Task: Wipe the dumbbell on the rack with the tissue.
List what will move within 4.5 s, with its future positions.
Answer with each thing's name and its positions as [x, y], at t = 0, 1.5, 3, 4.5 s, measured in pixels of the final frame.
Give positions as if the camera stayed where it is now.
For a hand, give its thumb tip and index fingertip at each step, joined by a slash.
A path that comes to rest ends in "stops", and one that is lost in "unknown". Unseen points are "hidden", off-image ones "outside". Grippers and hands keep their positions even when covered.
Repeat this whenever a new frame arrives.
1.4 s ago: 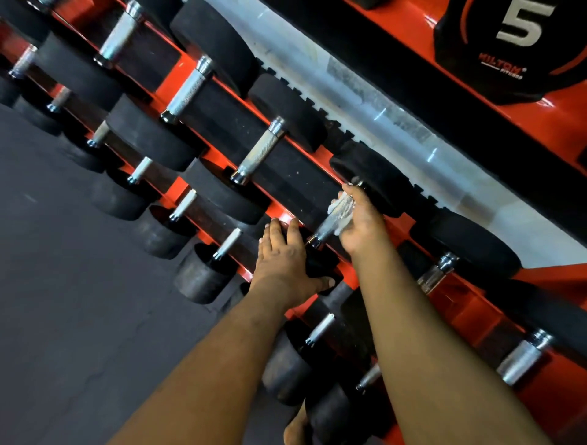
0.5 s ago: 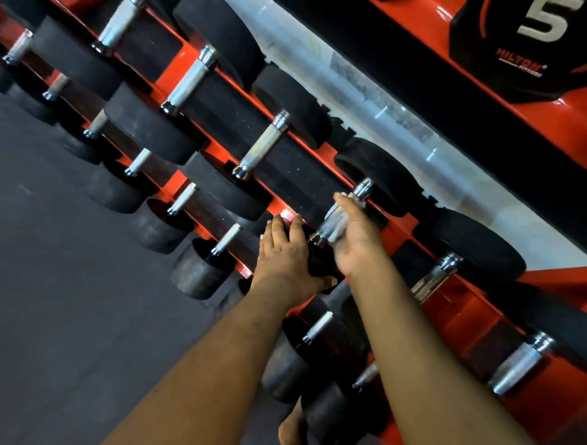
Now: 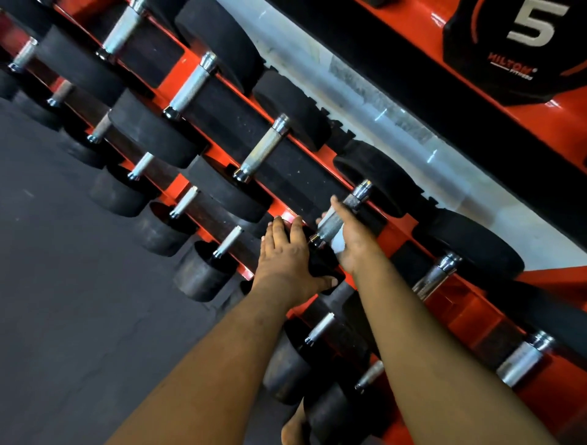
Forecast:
white tissue: [335, 237] [338, 251] hidden hidden
right hand: [324, 201]/[323, 211] [355, 275]/[325, 251] unknown

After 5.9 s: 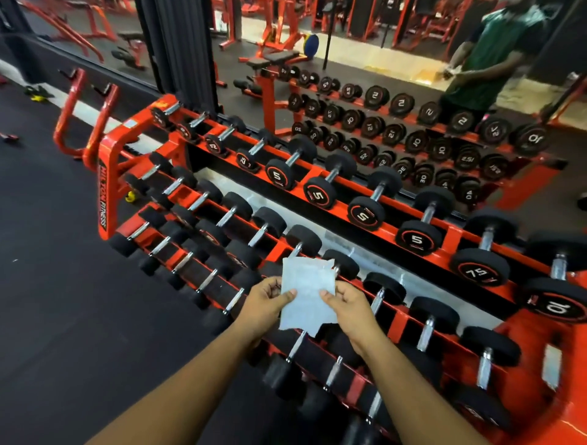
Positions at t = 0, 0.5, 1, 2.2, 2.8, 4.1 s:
white tissue: [307, 294] [311, 288] [338, 277] [322, 236] [326, 286] [332, 274]
left hand: [294, 291]/[293, 289] [296, 266]/[301, 275] [333, 274]/[336, 256] [317, 232]/[319, 230] [323, 282]/[322, 273] [334, 300]/[307, 277]
right hand: [320, 292]/[315, 287] [339, 281]/[323, 282] [355, 279]/[356, 258] [336, 230]/[331, 227] [326, 284]/[325, 280] [330, 268]/[328, 270]

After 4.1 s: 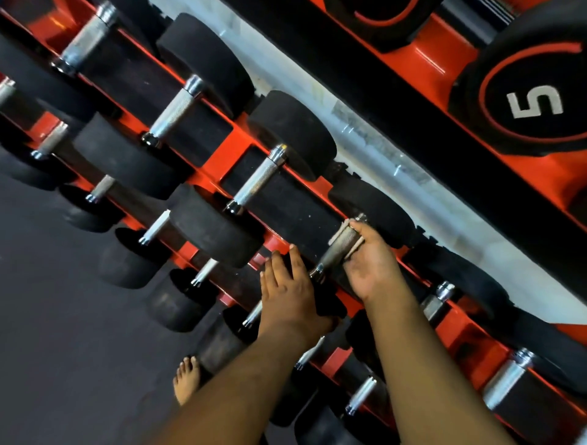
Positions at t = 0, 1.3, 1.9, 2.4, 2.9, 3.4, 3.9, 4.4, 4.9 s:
white tissue: [347, 239] [327, 253] [319, 260] [338, 242] [325, 255] [323, 248] [330, 251] [328, 245] [338, 234]
right hand: [347, 224]/[340, 227] [330, 238]/[323, 243] [315, 249]/[309, 252] [356, 254]/[340, 228] [334, 287]/[314, 266] [320, 279]/[305, 266] [345, 273]/[323, 249] [323, 282]/[316, 269] [332, 263]/[326, 245]

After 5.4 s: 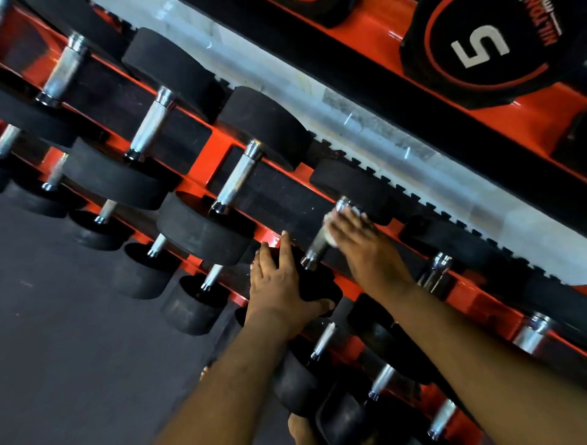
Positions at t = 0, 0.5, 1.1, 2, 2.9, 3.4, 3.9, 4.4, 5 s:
white tissue: [332, 226] [354, 242] [312, 238] [318, 231] [226, 181] [225, 181] [223, 182] [226, 199] [227, 177]
left hand: [333, 301]/[280, 227] [332, 300]/[281, 225] [334, 298]/[279, 228] [333, 296]/[277, 229] [232, 247]/[162, 188] stops
right hand: [351, 242]/[331, 219] [360, 241]/[352, 225] [315, 219]/[312, 222] [328, 259]/[309, 238] [234, 212]/[213, 202] [221, 207]/[214, 202] [230, 208]/[218, 195] [224, 198]/[227, 185] [245, 204]/[222, 195]

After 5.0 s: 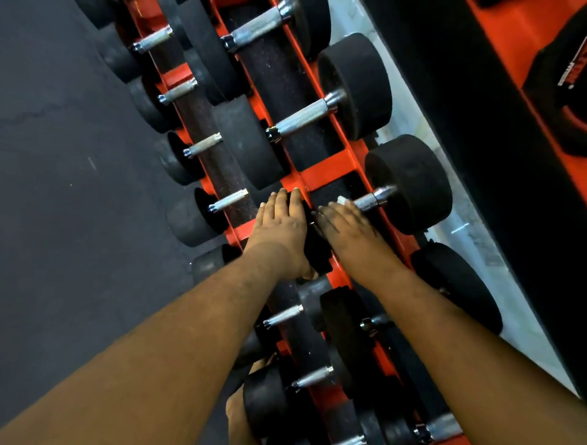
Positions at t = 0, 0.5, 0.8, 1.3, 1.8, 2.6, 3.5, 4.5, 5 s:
white tissue: [341, 202] [364, 191] [334, 214] [375, 212] [357, 196] [360, 215] [364, 207] [353, 217] [358, 197]
right hand: [341, 236]/[326, 215] [353, 219]/[344, 203] [334, 247]/[317, 225] [368, 206]/[374, 195] [366, 188]/[366, 190] [363, 190]/[360, 191] [370, 194]/[365, 192] [357, 226]/[356, 203] [360, 222]/[354, 193]

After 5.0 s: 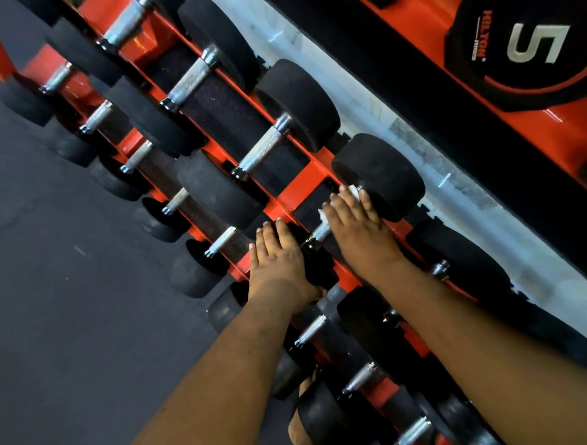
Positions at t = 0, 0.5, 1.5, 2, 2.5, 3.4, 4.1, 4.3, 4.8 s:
white tissue: [338, 204] [324, 219] [335, 244] [339, 235] [335, 237] [304, 220] [257, 137] [246, 152] [242, 149]
left hand: [326, 288]/[273, 216] [317, 292]/[276, 216] [320, 289]/[277, 215] [320, 290]/[278, 215] [321, 287]/[277, 217] [267, 231]/[248, 176] [239, 203]/[202, 141] [238, 203]/[204, 143] [233, 206]/[189, 143]
right hand: [348, 226]/[333, 201] [323, 249]/[311, 240] [351, 255]/[341, 235] [329, 217]/[332, 221] [319, 238]/[318, 239] [322, 231]/[304, 212] [260, 167]/[248, 141] [255, 180]/[238, 162] [249, 173]/[230, 158]

